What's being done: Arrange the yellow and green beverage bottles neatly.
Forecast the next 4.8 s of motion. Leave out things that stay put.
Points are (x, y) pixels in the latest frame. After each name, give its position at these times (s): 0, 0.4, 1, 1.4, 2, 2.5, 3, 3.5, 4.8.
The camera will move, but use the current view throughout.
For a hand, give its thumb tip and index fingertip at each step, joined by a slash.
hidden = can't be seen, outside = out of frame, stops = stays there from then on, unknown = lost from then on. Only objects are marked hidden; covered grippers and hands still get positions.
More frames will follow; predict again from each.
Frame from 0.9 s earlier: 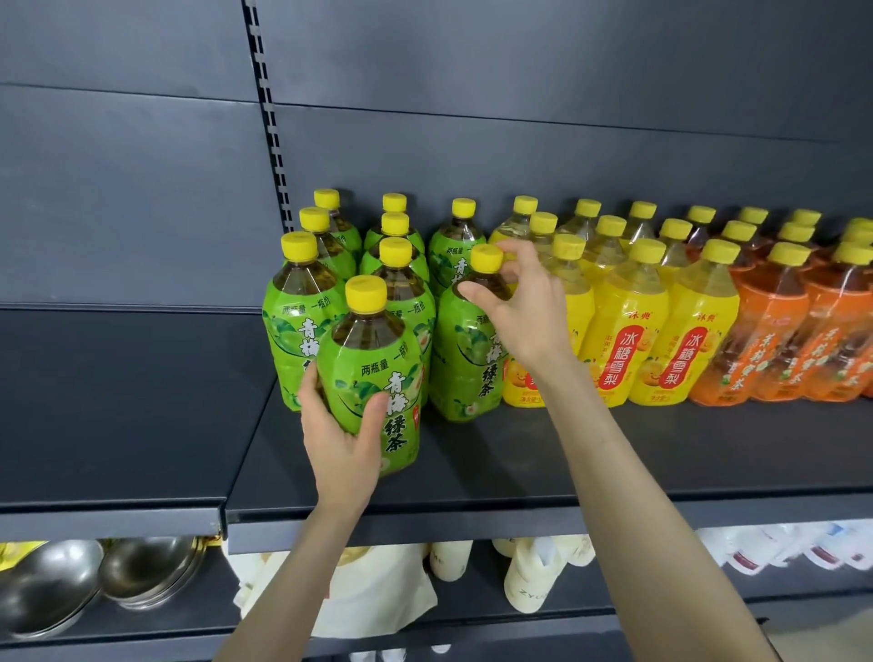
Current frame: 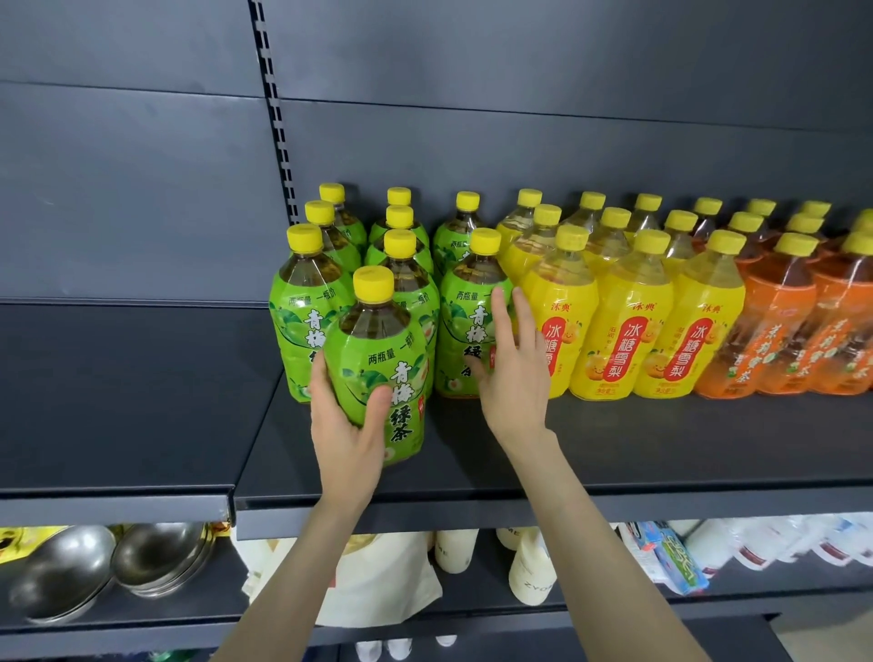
green tea bottle with yellow cap: (378, 371) (386, 369) (484, 353) (479, 337) (478, 319) (477, 322) (476, 319) (478, 324) (477, 326)
green tea bottle with yellow cap: (473, 318) (458, 255) stops
left hand: (384, 382)/(327, 342) (369, 386)/(331, 338) (467, 368)/(440, 333) (462, 350)/(439, 334) (457, 332)/(444, 340) (401, 381)/(382, 320) (392, 390)/(387, 319) (392, 391)/(383, 326) (343, 388)/(320, 368)
right hand: (471, 355)/(499, 289) (465, 347)/(496, 306) (487, 409)/(515, 353) (481, 388)/(517, 350) (479, 363)/(512, 344) (468, 376)/(504, 303) (467, 374)/(486, 301) (469, 379)/(491, 305) (487, 371)/(509, 318)

